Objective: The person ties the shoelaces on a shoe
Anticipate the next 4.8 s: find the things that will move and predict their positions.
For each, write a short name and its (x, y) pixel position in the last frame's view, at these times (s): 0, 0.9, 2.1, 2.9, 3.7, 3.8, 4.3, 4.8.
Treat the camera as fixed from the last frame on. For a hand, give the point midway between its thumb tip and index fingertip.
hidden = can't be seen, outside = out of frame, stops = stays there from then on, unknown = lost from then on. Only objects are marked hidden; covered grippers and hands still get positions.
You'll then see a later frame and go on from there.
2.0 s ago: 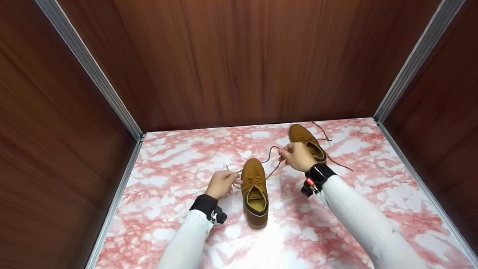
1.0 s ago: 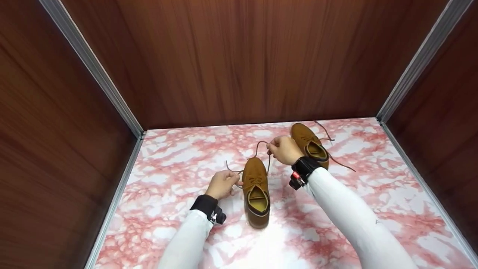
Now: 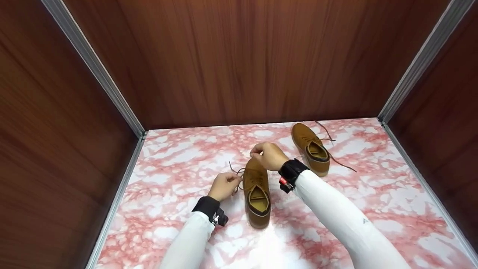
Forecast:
brown shoelace: (255, 179) (250, 179) (249, 179) (247, 176) stops
left hand: (245, 177) (246, 177) (246, 175) (238, 179) (239, 187) stops
right hand: (254, 153) (257, 176) (257, 186) stops

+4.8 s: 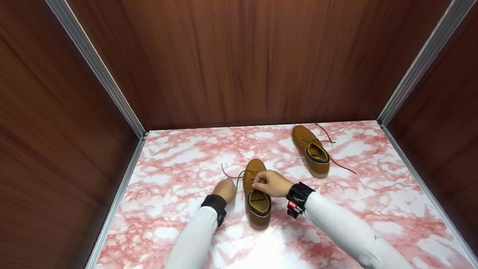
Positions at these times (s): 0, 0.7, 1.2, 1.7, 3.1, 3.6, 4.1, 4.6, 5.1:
brown shoelace: (246, 176) (248, 177) (249, 178) (253, 181) stops
left hand: (237, 185) (235, 184) (237, 183) (243, 182) (245, 174) (253, 170) (254, 171) (257, 175) (256, 176)
right hand: (258, 185) (258, 182) (260, 179) (262, 175) (264, 175) (264, 175) (263, 175) (264, 175) (266, 184)

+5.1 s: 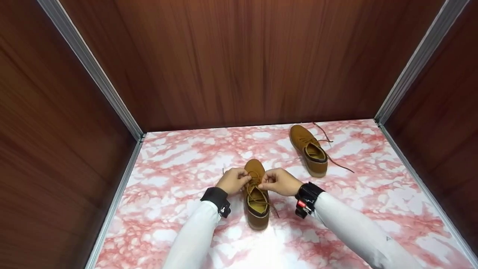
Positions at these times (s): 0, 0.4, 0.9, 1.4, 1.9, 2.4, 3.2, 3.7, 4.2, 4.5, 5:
right hand: (265, 185) (260, 197) (258, 200) (265, 194) (269, 187) (264, 187) (266, 185) (269, 182) (270, 181) (269, 180) (266, 181)

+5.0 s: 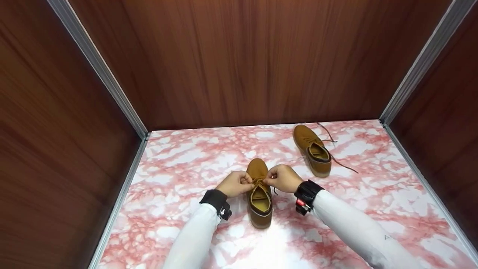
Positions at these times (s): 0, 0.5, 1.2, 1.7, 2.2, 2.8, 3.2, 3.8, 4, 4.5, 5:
right hand: (269, 180) (268, 180) (271, 174) (269, 178) (268, 178) (269, 178) (268, 178) (267, 178) (268, 177) (269, 187) (268, 191)

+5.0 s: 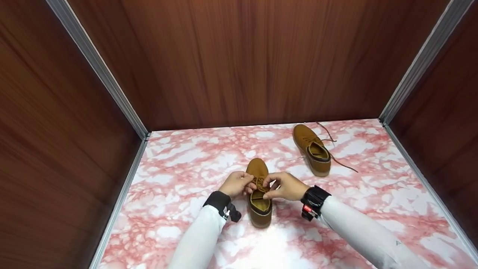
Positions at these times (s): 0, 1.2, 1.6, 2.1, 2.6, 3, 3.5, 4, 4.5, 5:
left hand: (257, 176) (248, 175) (240, 177) (244, 177) (248, 177) (249, 175) (250, 175) (251, 180) stops
right hand: (267, 190) (277, 174) (285, 174) (281, 173) (273, 189) (281, 187) (287, 193) (283, 181) stops

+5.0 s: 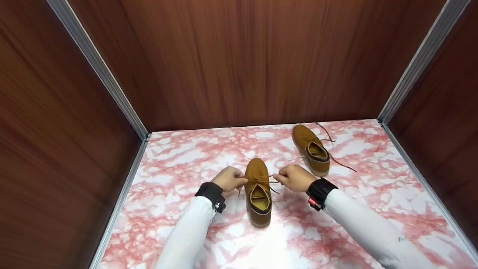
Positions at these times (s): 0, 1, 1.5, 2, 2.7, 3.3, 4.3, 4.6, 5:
left hand: (249, 181) (250, 183) (249, 181) (250, 178) (249, 181) (242, 183) (240, 189) stops
right hand: (283, 178) (283, 178) (288, 174) (285, 176) (290, 172) (294, 176) (295, 178) (294, 179) (291, 180)

